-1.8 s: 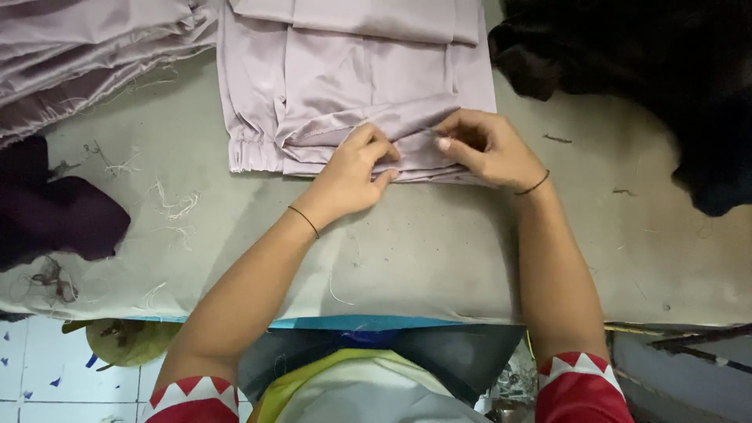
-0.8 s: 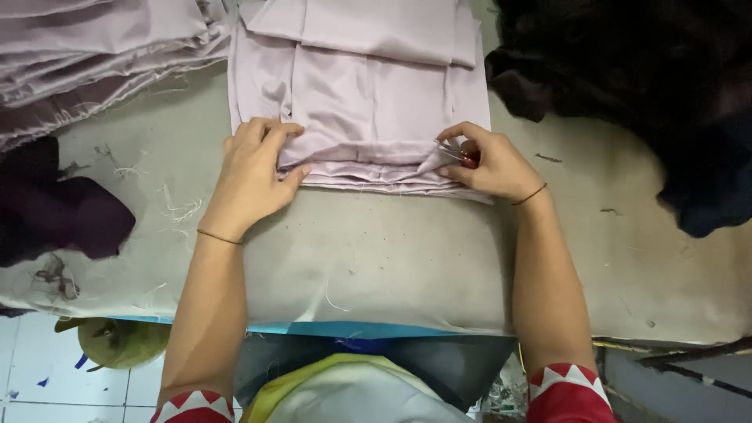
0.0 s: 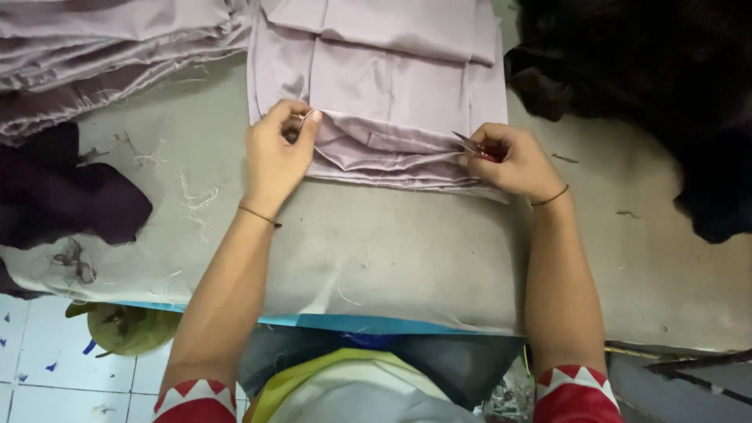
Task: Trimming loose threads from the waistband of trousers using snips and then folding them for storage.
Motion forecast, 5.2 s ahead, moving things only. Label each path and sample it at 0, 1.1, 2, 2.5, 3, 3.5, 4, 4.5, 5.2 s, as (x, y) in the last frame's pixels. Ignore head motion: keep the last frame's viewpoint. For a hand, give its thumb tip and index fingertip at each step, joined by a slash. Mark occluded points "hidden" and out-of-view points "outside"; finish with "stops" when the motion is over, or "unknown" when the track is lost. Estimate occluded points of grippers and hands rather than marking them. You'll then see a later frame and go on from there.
red-handled thread snips: (478, 148) (452, 154) (450, 144) (438, 170) (436, 172) (444, 162) (441, 161) (482, 155) (481, 163)
left hand: (315, 115)/(315, 115) (405, 183)/(407, 166) (403, 183)/(398, 178) (405, 177)/(401, 174) (405, 169)/(403, 169) (412, 159)/(411, 161) (390, 125)/(393, 127) (397, 181)/(389, 170) (379, 147)/(379, 146)
right hand: (467, 166)/(465, 155) (439, 183)/(440, 155) (440, 150)/(439, 128) (437, 180)/(436, 166) (433, 180)/(431, 169) (435, 170)/(437, 153) (431, 167)/(435, 149) (463, 170)/(462, 153) (467, 175)/(470, 174)

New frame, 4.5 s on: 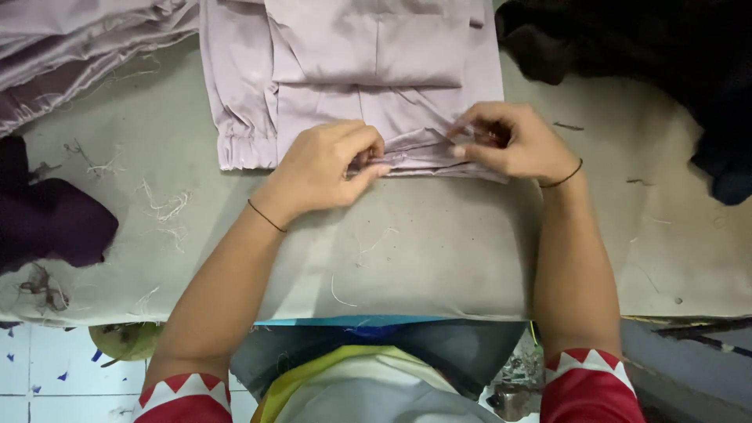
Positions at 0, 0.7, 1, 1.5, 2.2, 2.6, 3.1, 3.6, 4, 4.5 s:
red-handled thread snips: (477, 133) (476, 141) (478, 114) (406, 135) (447, 107) (444, 105) (430, 126) (419, 133) (428, 129) (479, 121)
left hand: (384, 170)/(374, 159) (361, 133)/(361, 132) (357, 113)/(356, 124) (359, 102)/(355, 115) (404, 135)/(408, 118) (398, 127)/(401, 126) (391, 113)/(390, 113) (395, 112)/(394, 115) (391, 114)/(392, 117) (415, 151)/(397, 158)
right hand: (457, 152)/(454, 132) (462, 155)/(465, 154) (454, 124)/(461, 104) (403, 146)/(397, 124) (414, 127)/(419, 122) (419, 117)/(418, 116) (417, 134)/(427, 115) (411, 140)/(416, 126) (416, 131)/(420, 121) (448, 120)/(455, 89)

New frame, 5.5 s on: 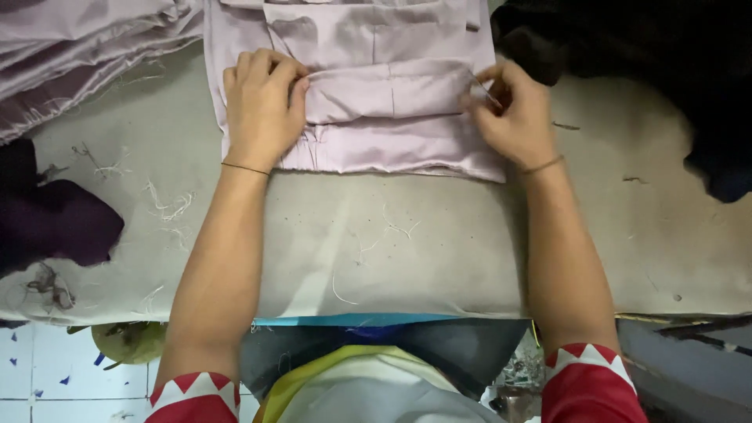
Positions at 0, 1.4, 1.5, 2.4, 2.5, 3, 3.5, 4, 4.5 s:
red-handled thread snips: (485, 94) (477, 131) (471, 138) (477, 111) (480, 110) (482, 141) (482, 146) (508, 115) (487, 90)
lilac satin trousers: (353, 78) (355, 78) (355, 78) (355, 80) (355, 80) (355, 80) (357, 76) (357, 70) (355, 50)
left hand: (302, 81)/(303, 78) (421, 171)/(421, 171) (422, 170)/(423, 170) (419, 220)/(383, 226) (383, 177)/(374, 177) (386, 280)/(401, 280) (302, 276)/(307, 281) (266, 170)/(268, 148) (276, 109)/(300, 91)
right hand: (467, 98)/(475, 88) (463, 150)/(465, 122) (461, 156)/(458, 129) (463, 123)/(465, 80) (467, 122)/(469, 91) (468, 165)/(464, 141) (469, 182)/(475, 145) (494, 125)/(492, 117) (473, 96)/(486, 94)

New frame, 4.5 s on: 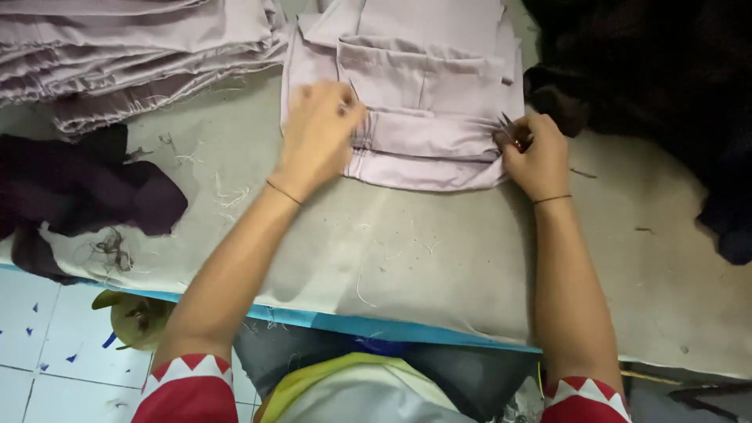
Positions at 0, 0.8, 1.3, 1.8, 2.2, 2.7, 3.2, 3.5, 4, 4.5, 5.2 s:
red-handled thread snips: (513, 133) (431, 159) (384, 175) (491, 145) (531, 144) (525, 139) (527, 168) (542, 137) (538, 120) stops
lilac satin trousers: (403, 87) (393, 92) (387, 92) (391, 94) (397, 94) (396, 88) (396, 93) (396, 84) (397, 82) (396, 75) (397, 69)
left hand: (332, 126)/(354, 114) (360, 158)/(361, 160) (350, 142)/(352, 142) (328, 199)/(323, 224) (331, 139)/(318, 139) (303, 125)/(308, 104) (303, 167)/(305, 111) (299, 113)/(298, 110) (302, 99)/(292, 85) (353, 154)/(361, 134) (348, 128)/(346, 127)
right hand: (500, 137)/(512, 136) (402, 159)/(403, 141) (378, 182)/(377, 165) (493, 125)/(483, 121) (491, 158)/(519, 142) (503, 147)/(519, 141) (509, 192)/(506, 163) (511, 139)/(541, 159) (516, 117)/(549, 145) (525, 120)/(524, 143) (522, 122)/(524, 141)

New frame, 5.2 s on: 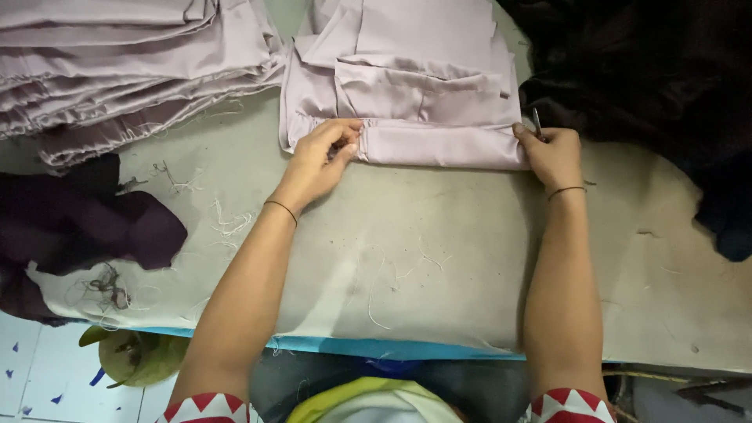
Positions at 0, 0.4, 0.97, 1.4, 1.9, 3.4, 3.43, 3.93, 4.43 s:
red-handled thread snips: (537, 125) (534, 126) (529, 126) (555, 122) (463, 166) (574, 149) (575, 145) (576, 140) (571, 140)
lilac satin trousers: (402, 87) (408, 86) (408, 85) (415, 85) (421, 83) (429, 128) stops
left hand: (356, 147)/(354, 147) (378, 160)/(358, 175) (440, 168)/(438, 162) (439, 154)/(438, 149) (438, 152)/(437, 146) (338, 219)/(327, 229) (358, 233)/(350, 241) outside (489, 244)/(507, 231)
right hand: (522, 132)/(525, 151) (520, 130)/(522, 147) (515, 129)/(519, 148) (537, 112)/(535, 126) (461, 177)/(461, 156) (543, 157)/(557, 170) (546, 153)/(557, 166) (546, 145)/(546, 158) (537, 147)/(543, 162)

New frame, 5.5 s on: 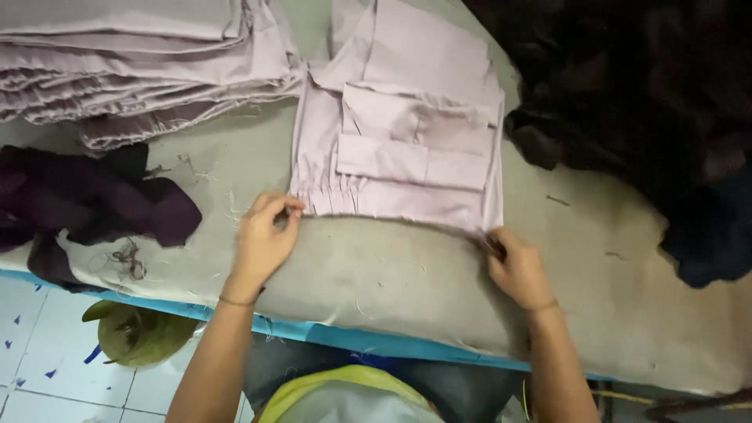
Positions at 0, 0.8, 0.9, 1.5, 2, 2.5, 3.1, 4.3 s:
red-handled thread snips: (493, 246) (491, 262) (497, 287) (492, 197) (513, 282) (505, 306) (545, 217) (516, 148)
lilac satin trousers: (402, 135) (395, 215) (395, 216) (399, 213) (390, 214) (390, 214) (390, 214) (390, 224)
left hand: (298, 215)/(302, 208) (334, 255)/(336, 236) (324, 277)/(332, 265) (341, 201)/(343, 170) (325, 300)/(342, 274) (386, 322)/(386, 323) (298, 233)/(283, 251) (344, 163)/(337, 134)
right hand: (490, 256)/(489, 238) (476, 272)/(477, 252) (481, 301)/(478, 286) (470, 209)/(477, 197) (491, 291)/(478, 275) (484, 310)/(480, 278) (520, 214)/(525, 231) (488, 171)/(492, 162)

